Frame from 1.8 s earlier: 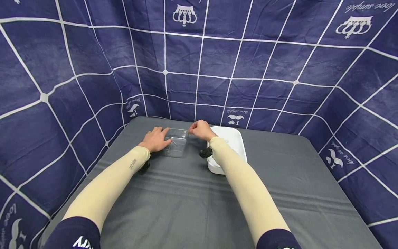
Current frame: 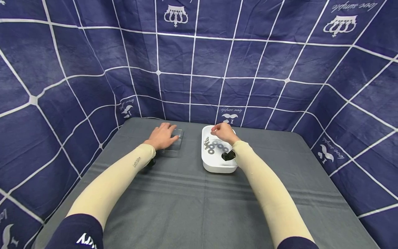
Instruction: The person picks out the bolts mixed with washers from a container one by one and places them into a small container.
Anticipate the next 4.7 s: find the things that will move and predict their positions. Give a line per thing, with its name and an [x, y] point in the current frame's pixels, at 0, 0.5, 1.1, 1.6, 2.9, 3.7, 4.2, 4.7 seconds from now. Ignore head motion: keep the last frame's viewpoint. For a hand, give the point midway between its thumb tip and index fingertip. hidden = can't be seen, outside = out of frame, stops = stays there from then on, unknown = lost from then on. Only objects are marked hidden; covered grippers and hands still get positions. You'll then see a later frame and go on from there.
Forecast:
left hand: [174, 131] [182, 131] [191, 132] [199, 134] [204, 137] stops
right hand: [209, 133] [214, 134] [216, 135] [216, 136] [211, 140] [208, 143] stops

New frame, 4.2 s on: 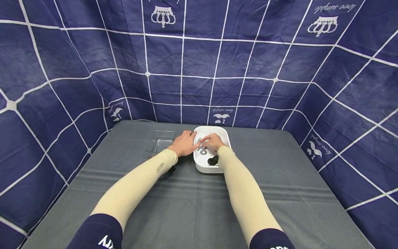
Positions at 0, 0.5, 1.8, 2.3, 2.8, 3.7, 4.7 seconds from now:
small silver bolt: hidden [201, 145] [202, 143] [203, 139] [201, 134] [192, 128] [180, 129]
left hand: [195, 138] [195, 138] [195, 138] [195, 138] [190, 135] [175, 133] [161, 134]
right hand: [199, 145] [199, 146] [202, 145] [204, 140] [203, 135] [193, 130] [181, 131]

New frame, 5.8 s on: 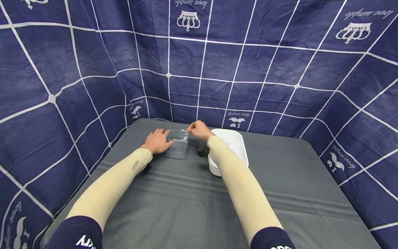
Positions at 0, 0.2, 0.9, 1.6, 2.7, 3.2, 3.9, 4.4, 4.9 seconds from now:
small silver bolt: [185, 130] [182, 130] [178, 132] [182, 150] [182, 150] [182, 150] hidden hidden hidden
left hand: [168, 136] [168, 136] [168, 136] [169, 136] [174, 135] [179, 133] [188, 134] [194, 135] [201, 136]
right hand: [185, 132] [183, 132] [179, 133] [180, 132] [200, 133] [209, 134] [216, 138] [218, 140] [219, 142]

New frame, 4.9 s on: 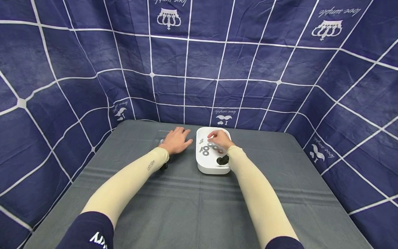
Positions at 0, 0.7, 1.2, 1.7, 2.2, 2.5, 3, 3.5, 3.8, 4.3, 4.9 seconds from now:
small silver bolt: hidden hidden hidden hidden hidden [201, 150] [201, 150] [202, 149] [203, 148] [204, 146] [205, 141]
left hand: [188, 136] [194, 138] [197, 139] stops
right hand: [206, 140] [205, 143] [204, 145] [201, 148] [200, 149] [200, 150] [201, 150] [202, 150] [204, 150] [205, 148] [207, 142]

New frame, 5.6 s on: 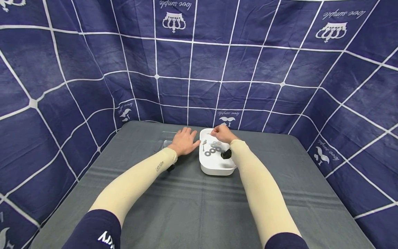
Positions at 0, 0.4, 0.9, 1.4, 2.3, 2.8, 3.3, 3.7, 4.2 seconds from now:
small silver bolt: [208, 133] [204, 131] [198, 129] [187, 129] [174, 132] [170, 134] [168, 137] [168, 151] [168, 151]
left hand: [196, 137] [189, 134] [180, 134] [170, 133] [159, 136] stops
right hand: [210, 135] [206, 133] [198, 130] [188, 130] [175, 134] [171, 135] [169, 137] [174, 137] [183, 136]

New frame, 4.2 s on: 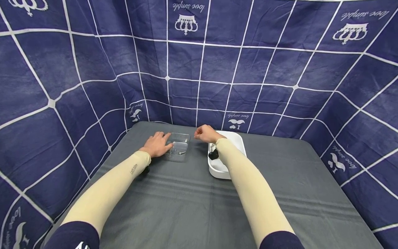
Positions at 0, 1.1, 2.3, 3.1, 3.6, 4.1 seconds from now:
left hand: [168, 139] [184, 136] [200, 137] [209, 142] stops
right hand: [192, 138] [211, 140] [219, 144] [218, 146] [218, 147] [214, 146]

